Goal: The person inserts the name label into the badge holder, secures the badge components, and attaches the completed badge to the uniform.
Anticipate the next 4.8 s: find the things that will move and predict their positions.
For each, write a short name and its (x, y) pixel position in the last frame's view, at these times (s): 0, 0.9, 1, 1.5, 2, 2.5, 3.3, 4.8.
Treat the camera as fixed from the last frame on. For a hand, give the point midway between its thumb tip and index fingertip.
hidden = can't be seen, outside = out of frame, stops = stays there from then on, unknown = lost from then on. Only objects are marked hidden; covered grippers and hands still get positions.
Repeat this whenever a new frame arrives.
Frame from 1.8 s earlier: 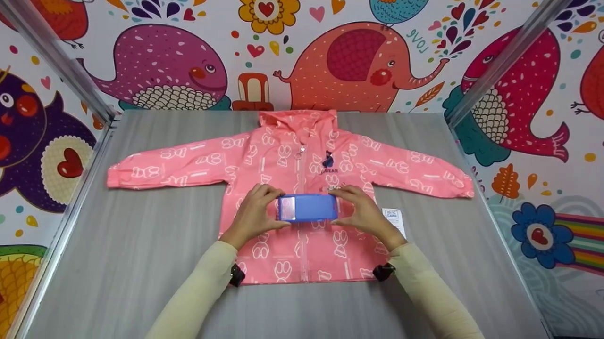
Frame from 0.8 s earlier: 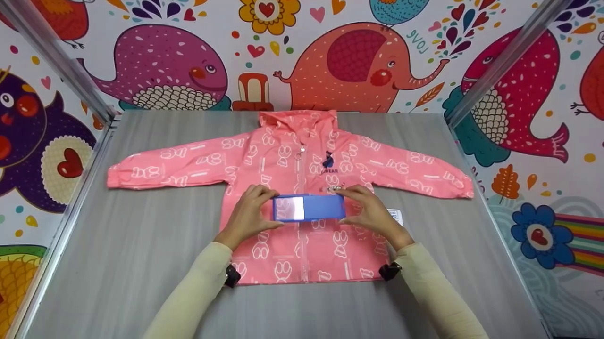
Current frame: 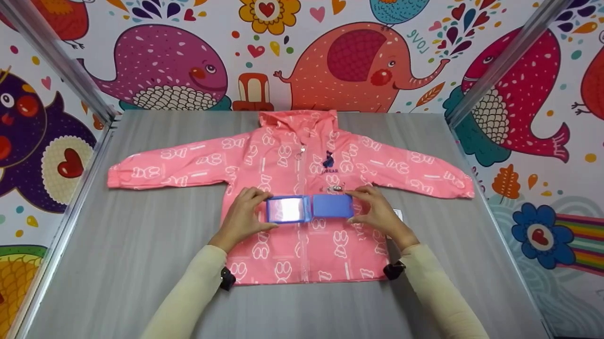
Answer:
right hand: (346, 210) (346, 214) (346, 215) (345, 215) (345, 216) (345, 216) (348, 212) (396, 215)

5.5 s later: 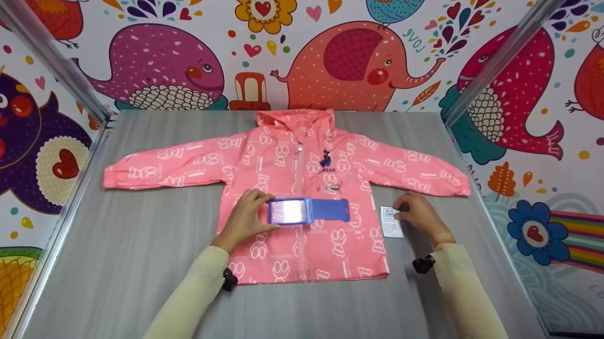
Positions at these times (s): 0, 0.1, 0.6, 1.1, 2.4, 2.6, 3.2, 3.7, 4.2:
white printed name label: (392, 222) (391, 222) (391, 222) (394, 219) (375, 198) (369, 195) (341, 199) (332, 200) (326, 201)
right hand: (395, 217) (396, 216) (399, 214) (401, 210) (389, 196) (382, 193) (357, 198) (347, 201) (341, 207)

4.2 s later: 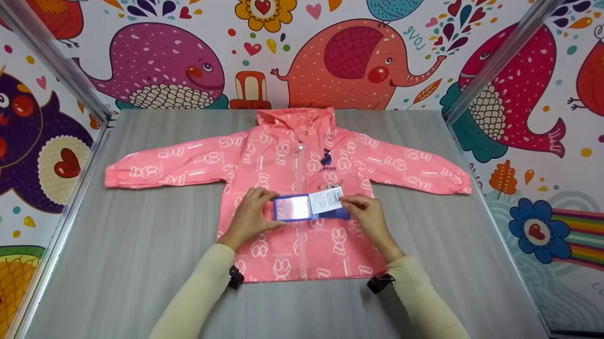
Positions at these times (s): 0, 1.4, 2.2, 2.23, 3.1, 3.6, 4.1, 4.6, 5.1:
white printed name label: (326, 200) (321, 203) (316, 205) (316, 205) (312, 206) stops
right hand: (341, 206) (335, 210) (330, 210) (330, 210) (327, 209) (326, 210) (324, 211) stops

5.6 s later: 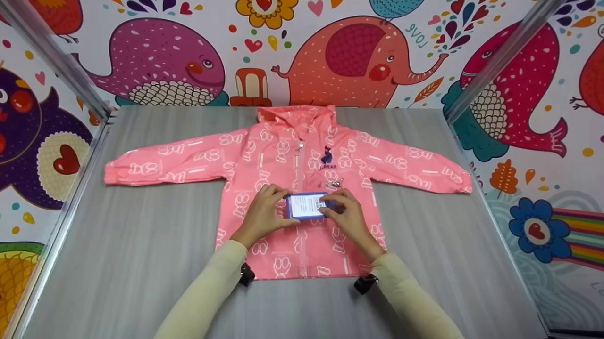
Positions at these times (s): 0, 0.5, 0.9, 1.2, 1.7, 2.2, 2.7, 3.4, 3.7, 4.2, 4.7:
blue badge holder frame with clear window: (308, 206) (308, 206) (308, 206) (307, 205) (301, 204) (291, 204) stops
white printed name label: (307, 205) (307, 205) (306, 205) (305, 205) (300, 203) (289, 204) stops
left hand: (296, 212) (296, 211) (296, 212) (295, 211) (289, 211) (278, 211) stops
right hand: (319, 209) (319, 208) (318, 207) (320, 205) (334, 195) (340, 199) (342, 205) (344, 210) (344, 211) (343, 213) (348, 208)

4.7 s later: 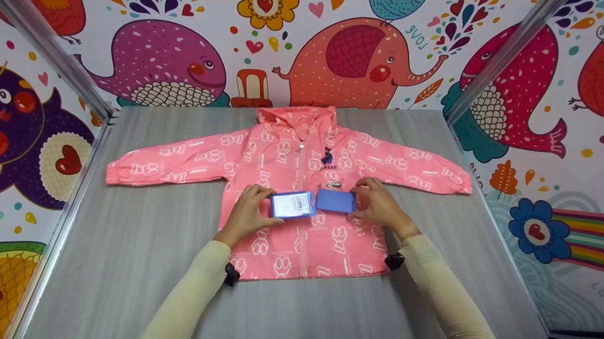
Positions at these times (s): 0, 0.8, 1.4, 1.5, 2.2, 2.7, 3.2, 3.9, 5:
solid blue badge back cover: (335, 201) (329, 198) (328, 202) (328, 203) (326, 203) (327, 203) (323, 204) (317, 206) (309, 206)
right hand: (349, 209) (344, 205) (342, 208) (342, 207) (340, 208) (341, 208) (338, 209) (332, 211) (323, 213)

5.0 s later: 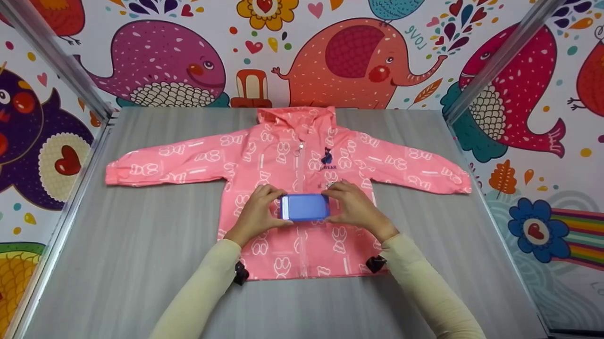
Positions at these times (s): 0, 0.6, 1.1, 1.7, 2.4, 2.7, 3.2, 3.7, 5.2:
white printed name label: (285, 208) (284, 207) (282, 207) (281, 207) hidden hidden hidden hidden (299, 200)
right hand: (322, 213) (321, 212) (324, 211) (322, 209) (320, 209) (319, 210) (319, 210) (321, 208) (332, 174)

